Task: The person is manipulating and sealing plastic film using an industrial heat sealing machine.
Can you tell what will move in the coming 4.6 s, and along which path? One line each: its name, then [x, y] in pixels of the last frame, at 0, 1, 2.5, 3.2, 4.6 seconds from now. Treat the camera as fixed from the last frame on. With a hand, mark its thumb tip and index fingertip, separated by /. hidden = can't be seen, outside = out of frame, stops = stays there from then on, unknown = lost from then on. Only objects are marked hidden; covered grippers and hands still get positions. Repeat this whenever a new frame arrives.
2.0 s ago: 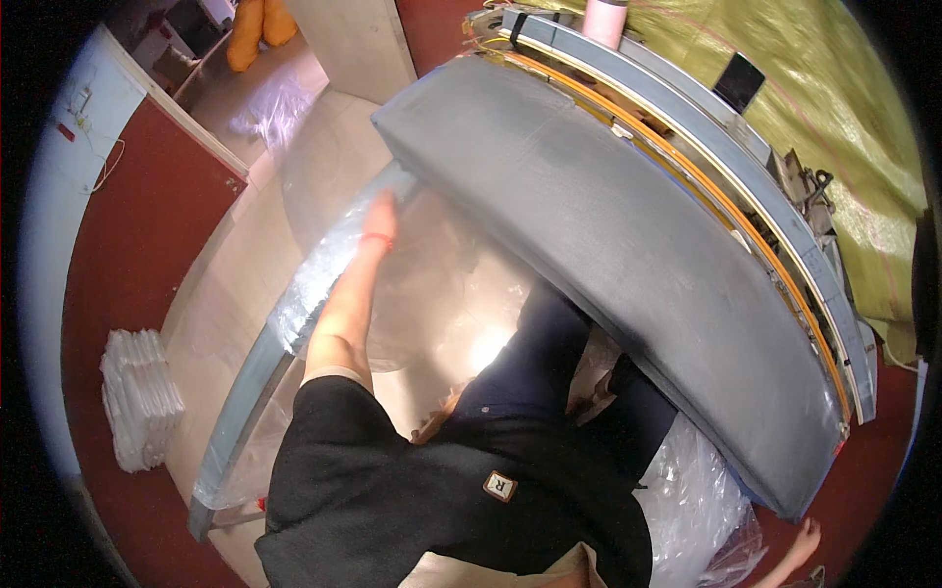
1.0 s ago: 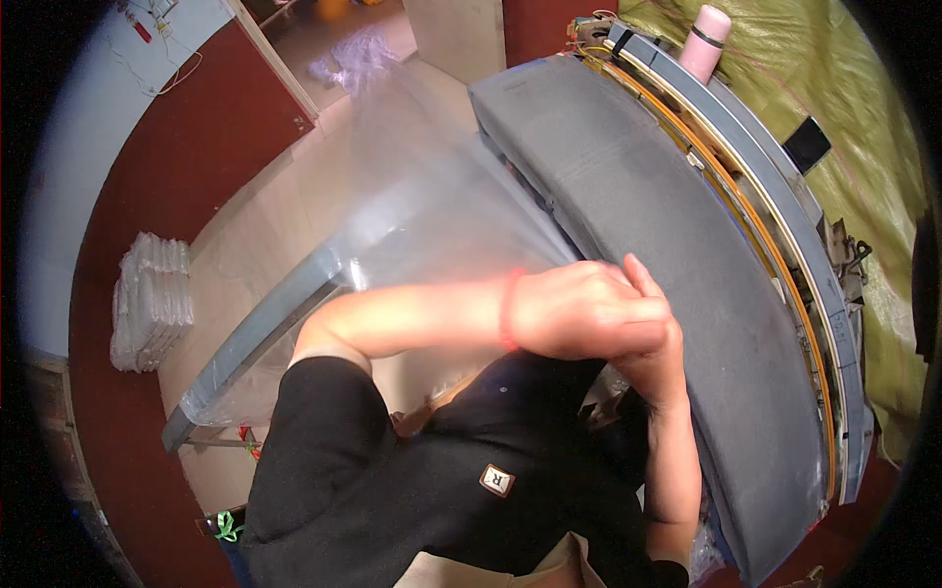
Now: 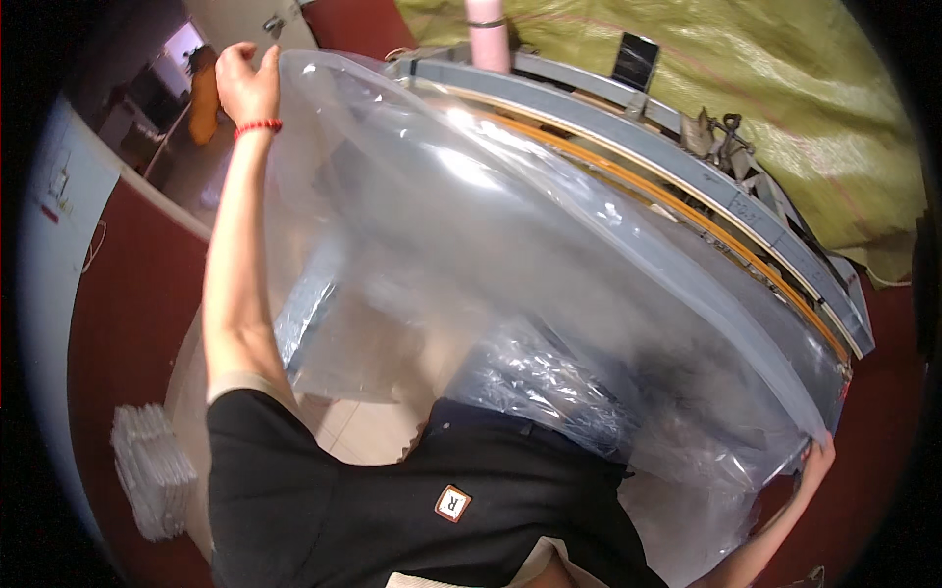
clear plastic film sheet: [508, 272] [644, 346] [437, 329] [416, 330] [728, 417]
left hand: [268, 47]/[254, 50] [382, 141]/[373, 125] [249, 476]/[236, 494] [234, 480]/[235, 480] [624, 138]/[623, 136]
right hand: [817, 438]/[814, 435] [807, 411]/[823, 410] [838, 291]/[850, 281] [826, 289]/[834, 278] [857, 477]/[859, 471]

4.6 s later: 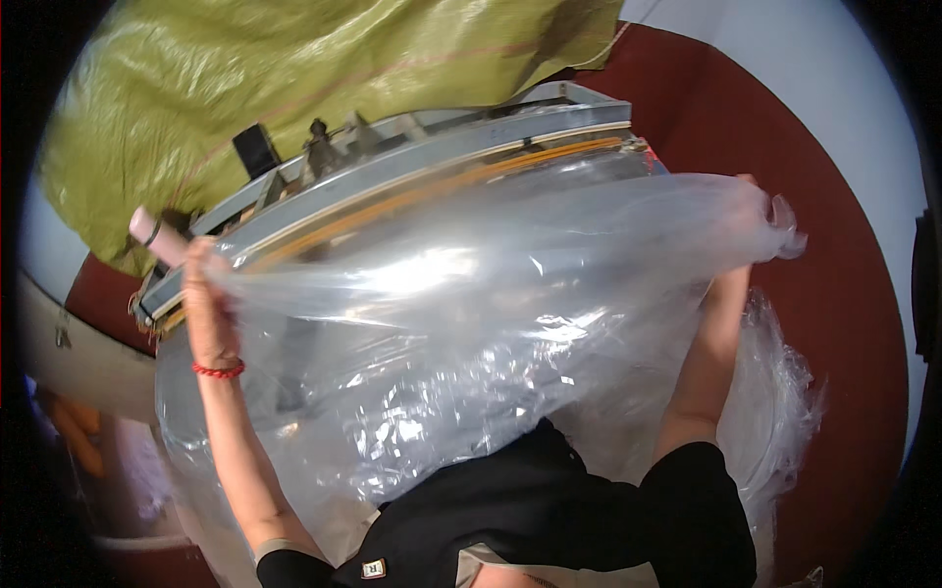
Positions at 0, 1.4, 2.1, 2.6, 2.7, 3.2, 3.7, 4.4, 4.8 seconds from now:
clear plastic film sheet: [464, 338] [472, 317] [426, 339] [297, 384] [317, 378] [343, 368] [366, 346] [421, 312] [408, 309]
left hand: [218, 268]/[222, 263] [290, 304]/[287, 311] [255, 404]/[257, 397] [109, 382]/[98, 376] [173, 371]/[162, 358] [210, 347]/[203, 340] [193, 320]/[194, 323] [184, 315]/[186, 322] [175, 323]/[178, 323]
right hand: [725, 191]/[721, 186] [597, 187]/[605, 184] [601, 174]/[606, 173] [620, 170]/[624, 169] [625, 172]/[630, 173] [652, 177]/[658, 178] [696, 172]/[699, 173] [616, 139]/[619, 145] [626, 135]/[623, 138]

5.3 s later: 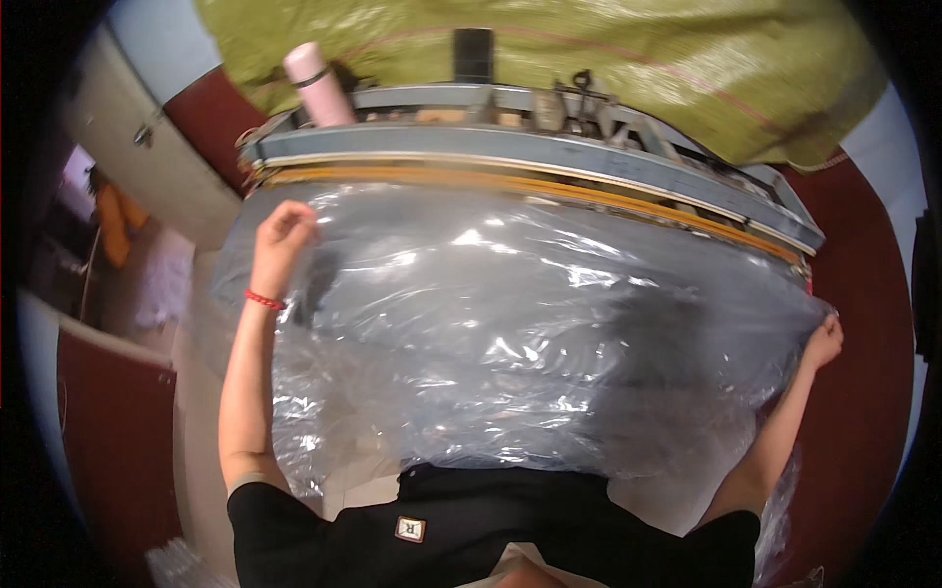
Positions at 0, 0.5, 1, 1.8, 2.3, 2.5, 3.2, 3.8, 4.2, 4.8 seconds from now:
clear plastic film sheet: [523, 323] [441, 366] [502, 397] [548, 351] [634, 385] [634, 387] [525, 375] [491, 348] [494, 350] [557, 325]
left hand: [311, 223]/[313, 220] [285, 301]/[288, 293] [305, 396]/[306, 393] [242, 226]/[229, 220] [675, 324]/[674, 320] [731, 359]/[728, 351] [395, 448]/[402, 429] [316, 232]/[318, 233] [370, 228]/[361, 223] [301, 189]/[303, 196]
right hand: [827, 307]/[829, 308] [427, 252]/[432, 237] [800, 322]/[800, 320] [807, 331]/[810, 337] [803, 329]/[805, 336] [802, 326]/[804, 331] [809, 328]/[812, 329] [810, 326]/[812, 329] [835, 358]/[834, 354] [795, 274]/[795, 279]

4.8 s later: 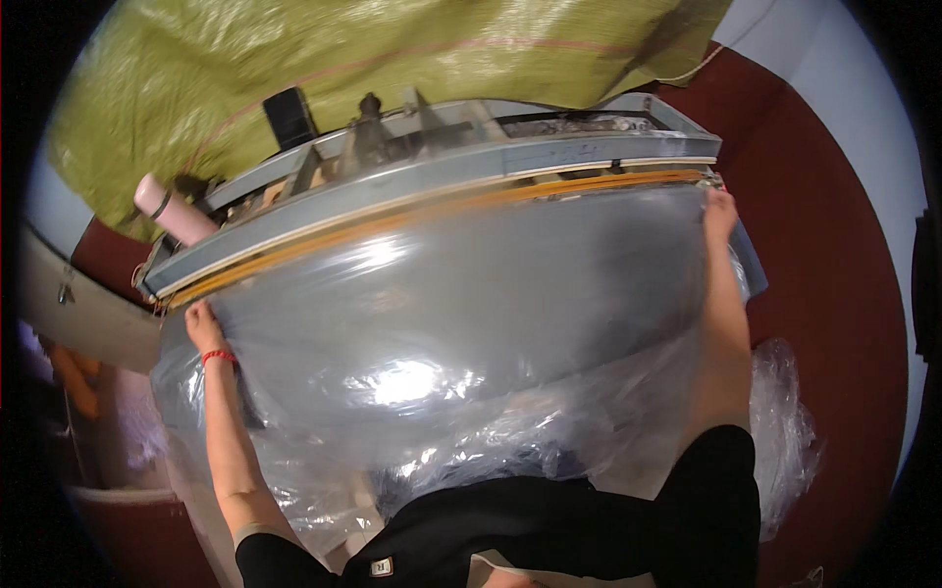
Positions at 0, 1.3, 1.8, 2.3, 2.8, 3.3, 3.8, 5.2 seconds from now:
clear plastic film sheet: [456, 345] [433, 377] [355, 427] [441, 422] [442, 388] [498, 375] [518, 371] [394, 386]
left hand: [201, 297]/[205, 304] [214, 330]/[212, 328] [208, 402]/[207, 395] [263, 482]/[267, 478] [187, 346]/[175, 336] [217, 299]/[215, 297] [640, 360]/[641, 336] [260, 356]/[246, 329]
right hand: [712, 190]/[715, 194] [762, 207]/[770, 201] [280, 326]/[283, 316] [733, 224]/[733, 226] [754, 235]/[757, 243] [734, 231]/[739, 239] [732, 232]/[738, 237] [740, 229]/[744, 235]

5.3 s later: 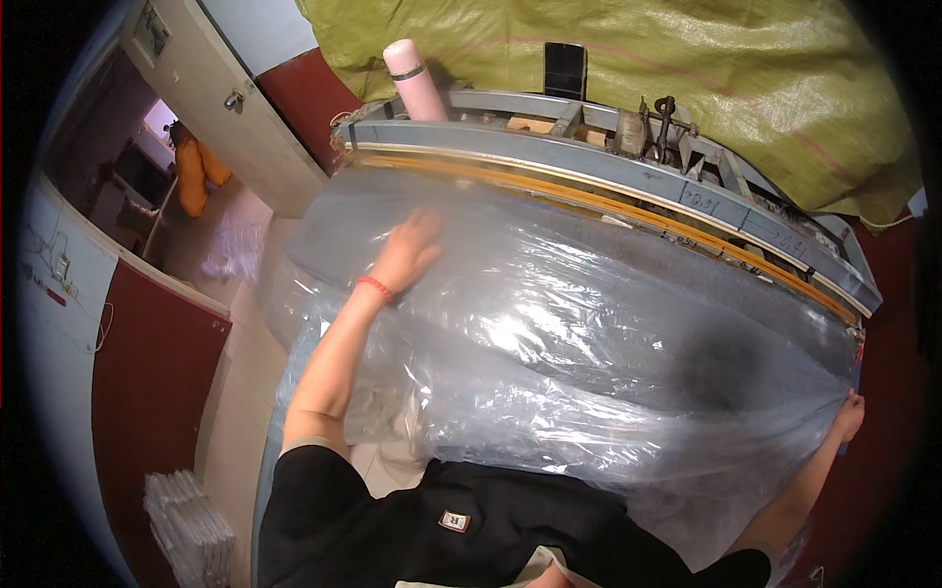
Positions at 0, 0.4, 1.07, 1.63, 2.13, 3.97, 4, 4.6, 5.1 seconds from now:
clear plastic film sheet: [537, 345] [553, 336] [619, 370] [606, 357] [619, 340] [570, 346] [573, 357] [464, 375] [425, 363]
left hand: [441, 250]/[440, 220] [441, 199]/[432, 191] [240, 139]/[249, 149] [344, 176]/[346, 180] [353, 160]/[357, 162] [420, 202]/[416, 195] [424, 205]/[422, 194] [408, 258]/[406, 252] [406, 244]/[399, 240]
right hand: [854, 389]/[853, 398] [858, 395]/[856, 400] [847, 406]/[848, 404] [846, 328]/[845, 327] [848, 319]/[851, 324] [851, 452]/[854, 451] [844, 474]/[846, 475] [791, 324]/[794, 317] [437, 263]/[431, 250]

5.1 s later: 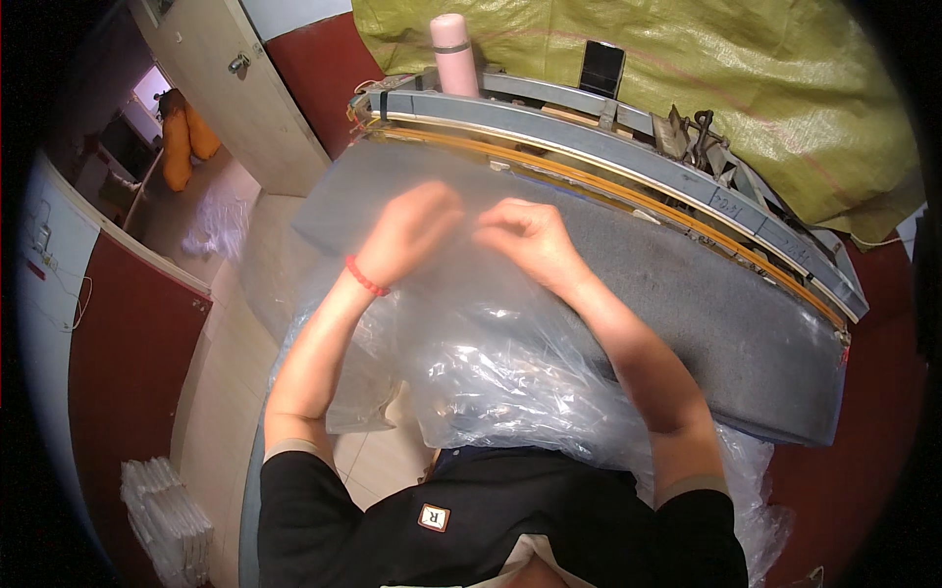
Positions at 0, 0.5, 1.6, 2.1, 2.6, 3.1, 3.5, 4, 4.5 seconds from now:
clear plastic film sheet: [471, 345] [503, 354] [559, 329] [594, 313] [593, 314] [598, 335] [591, 355] [564, 353] [536, 365]
left hand: [457, 216]/[450, 211] [510, 217]/[501, 213] [527, 168]/[528, 173] [560, 167]/[554, 173] [526, 168]/[526, 169] [568, 207]/[563, 211] [588, 242]/[580, 235] [559, 247]/[543, 248] [281, 267]/[281, 263]
right hand: [489, 239]/[482, 225] [558, 238]/[550, 234] [659, 321]/[660, 323] [704, 234]/[709, 246] [701, 241]/[706, 254] [724, 320]/[727, 318] [636, 244]/[639, 227] [585, 234]/[583, 227] [822, 343]/[821, 337]

